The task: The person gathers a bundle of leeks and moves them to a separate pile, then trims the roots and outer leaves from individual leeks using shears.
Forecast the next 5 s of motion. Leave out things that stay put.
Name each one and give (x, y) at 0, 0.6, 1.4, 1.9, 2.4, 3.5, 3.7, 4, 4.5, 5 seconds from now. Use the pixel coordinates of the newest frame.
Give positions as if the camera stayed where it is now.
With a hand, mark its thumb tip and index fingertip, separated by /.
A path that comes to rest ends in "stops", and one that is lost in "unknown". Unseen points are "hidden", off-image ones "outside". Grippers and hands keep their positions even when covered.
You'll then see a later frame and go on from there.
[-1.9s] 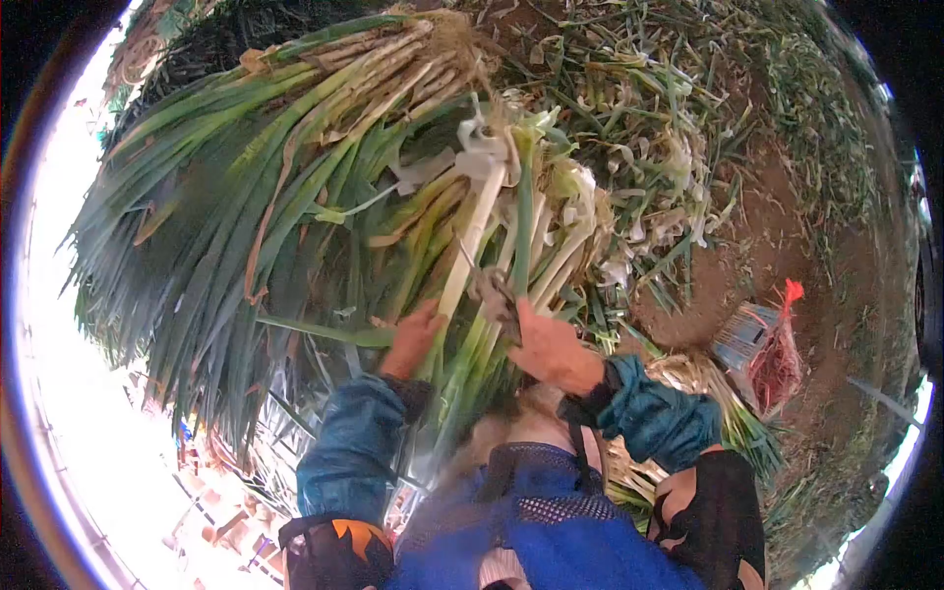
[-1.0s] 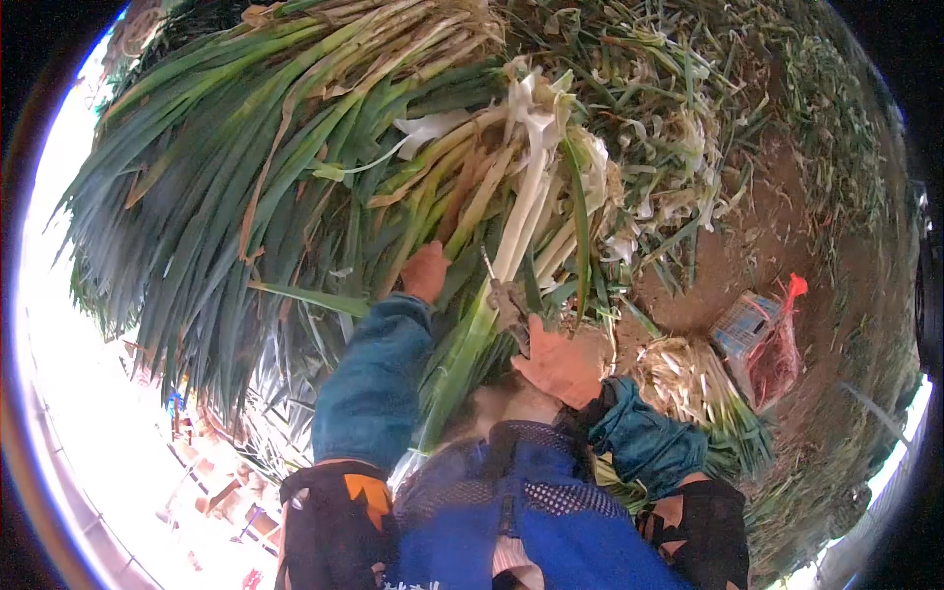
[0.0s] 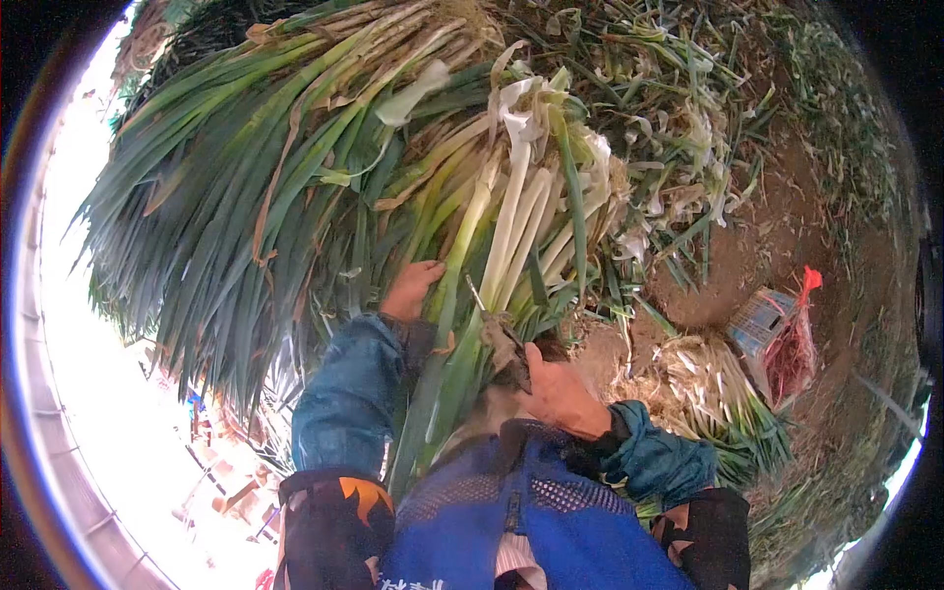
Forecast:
metal trimming tool with thin tip: (501, 344) (504, 306) (506, 282) (497, 269) (501, 281) (563, 243) (533, 255) (474, 297) (459, 283) (472, 263)
leek with green leaves: (453, 273) (454, 264) (460, 251) (439, 307) (424, 280) (401, 239) stops
slender leek: hidden hidden hidden hidden hidden (302, 107) (331, 135) (427, 247) (424, 251) (430, 246)
left hand: (443, 270)/(453, 269) (448, 264)/(454, 270) (457, 275)/(444, 266) (449, 331)/(442, 306) (444, 300)/(440, 270) (315, 150)/(305, 135) (334, 170)/(331, 159) (431, 291)/(415, 273) (433, 294)/(405, 252) (432, 286)/(417, 280)
right hand: (518, 398)/(536, 349) (522, 352)/(538, 323) (523, 331)/(537, 295) (504, 314)/(524, 288) (497, 340)/(529, 305) (559, 289)/(584, 263) (531, 308)/(557, 269) (490, 352)/(507, 303) (476, 330)/(488, 285) (485, 310)/(503, 270)

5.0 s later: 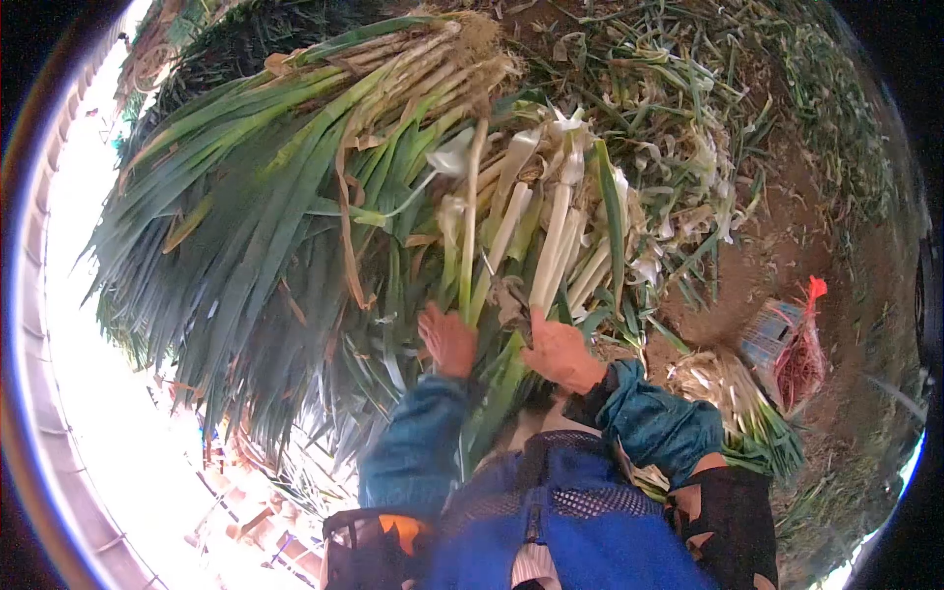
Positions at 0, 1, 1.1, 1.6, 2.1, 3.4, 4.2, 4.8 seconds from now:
metal trimming tool with thin tip: (510, 305) (490, 256) (487, 253) (505, 298) (561, 245) (498, 324) (516, 327) (513, 321)
slender leek: (465, 288) (458, 354) (458, 355) (487, 366) (492, 361) hidden hidden hidden
thick leek: hidden hidden hidden hidden hidden (479, 298) (494, 257) (489, 334)
left hand: (468, 326)/(453, 321) (471, 400)/(459, 393) (472, 401)/(463, 395) (486, 411)/(480, 400) (491, 398)/(483, 381) (474, 378)/(451, 345) (478, 288)/(456, 279) (472, 366)/(463, 349)
right hand: (525, 351)/(540, 312) (502, 291)/(514, 253) (503, 290)/(516, 252) (526, 342)/(542, 294) (567, 287)/(582, 261) (517, 371)/(530, 327) (536, 376)/(548, 346) (533, 369)/(545, 337)

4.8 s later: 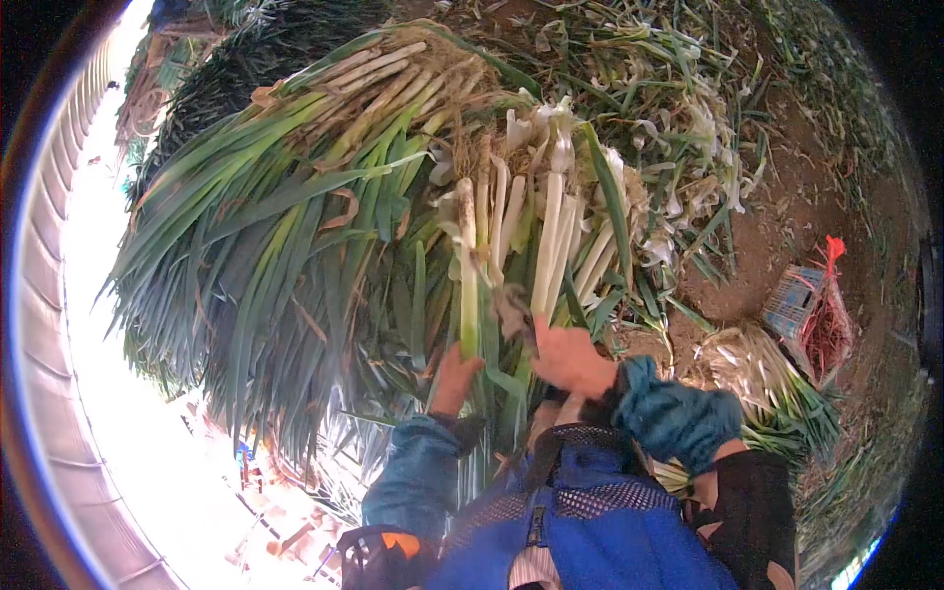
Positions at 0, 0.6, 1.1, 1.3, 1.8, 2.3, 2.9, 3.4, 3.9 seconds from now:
metal trimming tool with thin tip: (512, 313) (509, 280) (501, 263) (513, 321) (537, 309) (520, 326) (558, 282) (539, 363) (533, 327)
thick leek: (469, 324) (475, 338) (466, 322) (442, 262) (505, 295) (525, 303) stops
leek with green leaves: hidden hidden hidden hidden hidden (475, 265) (479, 271) (482, 291) (476, 294)
left hand: (480, 362)/(471, 346) (485, 367)/(471, 352) (478, 357)/(465, 344) (469, 303)/(450, 290) (502, 327)/(498, 315) (443, 252)/(437, 247) (479, 289)/(475, 281) (473, 298)/(482, 297) (465, 297)/(470, 298)
right hand: (537, 359)/(546, 325) (527, 322)/(540, 292) (522, 310)/(534, 277) (538, 376)/(550, 339) (560, 355)/(571, 321) (544, 370)/(548, 328) (571, 335)/(588, 306) (559, 406)/(573, 368) (554, 382)/(565, 336)

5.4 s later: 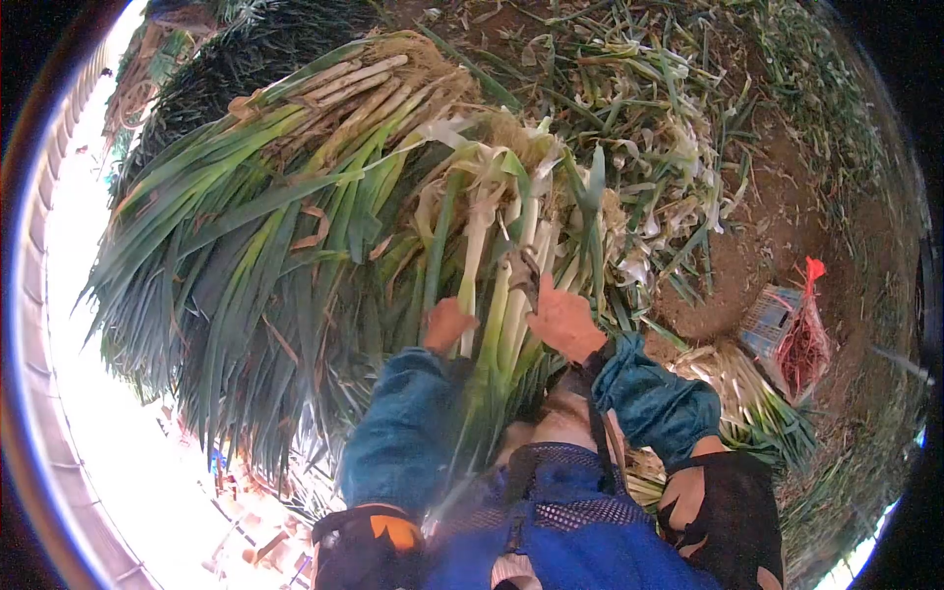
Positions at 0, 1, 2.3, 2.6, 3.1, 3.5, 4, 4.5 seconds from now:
metal trimming tool with thin tip: (521, 271) (517, 274) (542, 242) (552, 277) (536, 307) (537, 302) (506, 331) (509, 345)
leek with green leaves: (466, 295) (466, 355) (494, 314) (493, 318) (506, 320) (467, 330) (467, 330) hidden
leek with green leaves: hidden hidden hidden hidden hidden hidden (327, 236) (456, 261)
left hand: (474, 323)/(465, 313) (474, 381)/(472, 369) (502, 343)/(500, 332) (502, 340)/(498, 331) (504, 346)/(497, 338) (437, 305)/(424, 294) (322, 293)/(306, 279) (469, 313)/(445, 301)
right hand: (533, 319)/(548, 293) (529, 320)/(542, 291) (560, 283)/(574, 252) (568, 319)/(583, 285) (559, 347)/(572, 312) (547, 347)/(564, 307) (520, 384)/(534, 338) (526, 388)/(541, 348)

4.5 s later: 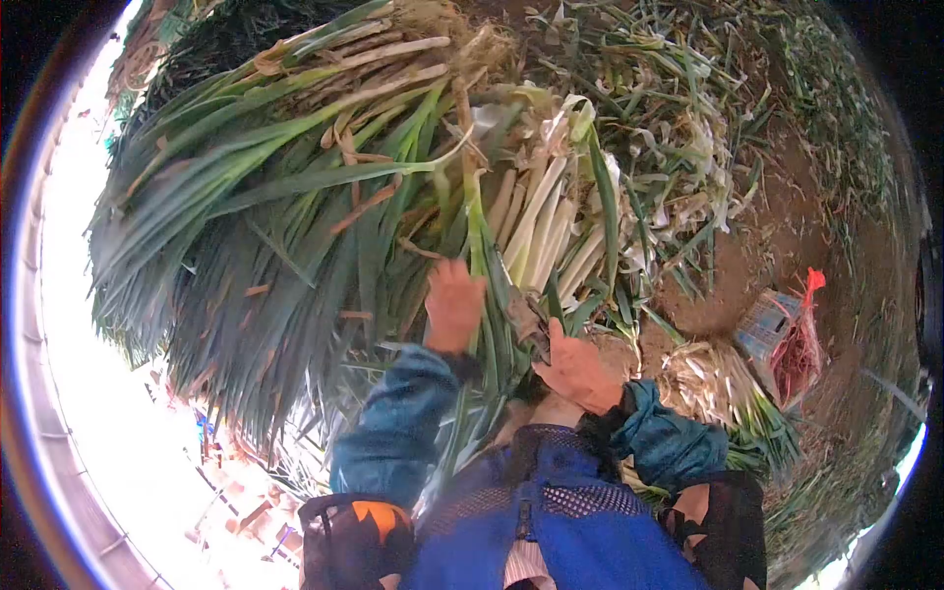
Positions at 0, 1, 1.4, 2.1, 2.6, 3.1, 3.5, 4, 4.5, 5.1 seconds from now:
metal trimming tool with thin tip: (524, 319) (510, 338) (511, 287) (487, 249) (491, 311) (530, 244) (537, 233) (530, 294) (497, 333) (519, 293)
leek with green leaves: (475, 229) (467, 287) (476, 295) (454, 308) (467, 338) (487, 308) (486, 303) (474, 294) (474, 294) hidden
leek with green leaves: hidden hidden hidden hidden hidden (360, 115) (360, 115) (338, 121) (461, 257) (475, 275)
left hand: (484, 283)/(460, 269) (486, 323)/(465, 302) (487, 332)/(467, 309) (458, 353)/(441, 332) (458, 389)/(449, 353) (479, 353)/(469, 316) (474, 352)/(467, 317) (306, 155)/(292, 139) (454, 307)/(439, 281) (477, 306)/(458, 284)
right hand: (538, 364)/(556, 324) (532, 392)/(547, 351) (526, 336)/(541, 306) (500, 300)/(517, 260) (513, 357)/(527, 321) (535, 295)/(559, 260) (542, 282)/(562, 246) (538, 346)/(560, 304) (514, 385)/(532, 339) (528, 344)/(546, 310)

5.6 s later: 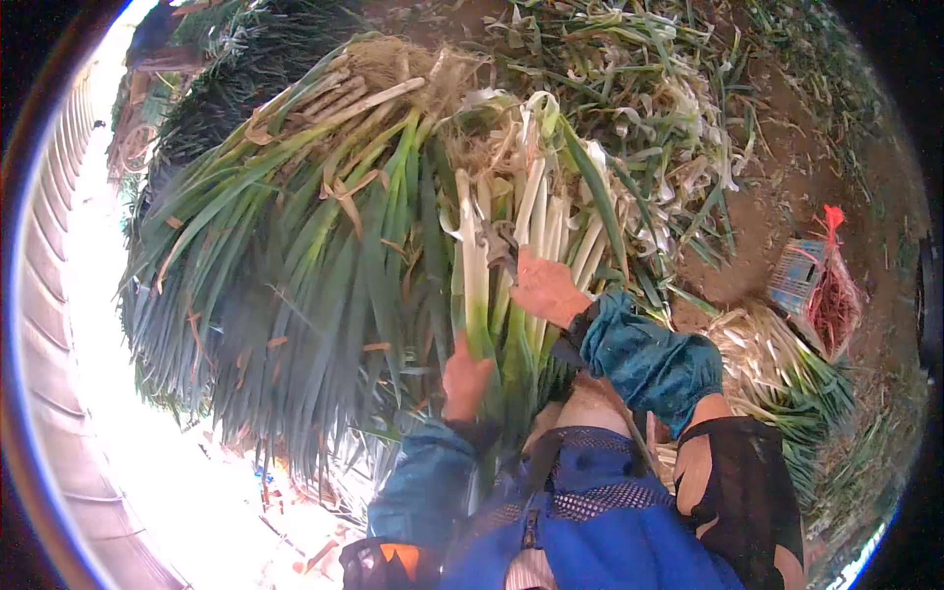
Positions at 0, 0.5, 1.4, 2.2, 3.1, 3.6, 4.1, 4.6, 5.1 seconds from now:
metal trimming tool with thin tip: (500, 248) (494, 232) (524, 272) (525, 313) (511, 313) (502, 297) (501, 286) (524, 250) (535, 219)
leek with green leaves: (476, 324) (478, 328) (495, 264) (495, 264) hidden hidden hidden hidden hidden
slender leek: hidden hidden (396, 200) (473, 256) (475, 303) (475, 316) (483, 327) (489, 314) (497, 307)
left hand: (487, 363)/(461, 329) (488, 369)/(462, 335) (388, 244)/(376, 230) (483, 279)/(469, 281) (489, 347)/(475, 323) (487, 363)/(474, 332) (498, 378)/(478, 343) (496, 363)/(478, 322) (513, 372)/(495, 334)
right hand: (522, 279)/(530, 265) (514, 275)/(524, 247) (541, 325)/(558, 281) (543, 366)/(558, 322) (536, 362)/(546, 320) (525, 343)/(538, 312) (522, 329)/(537, 293) (535, 301)/(553, 264) (552, 267)/(565, 240)

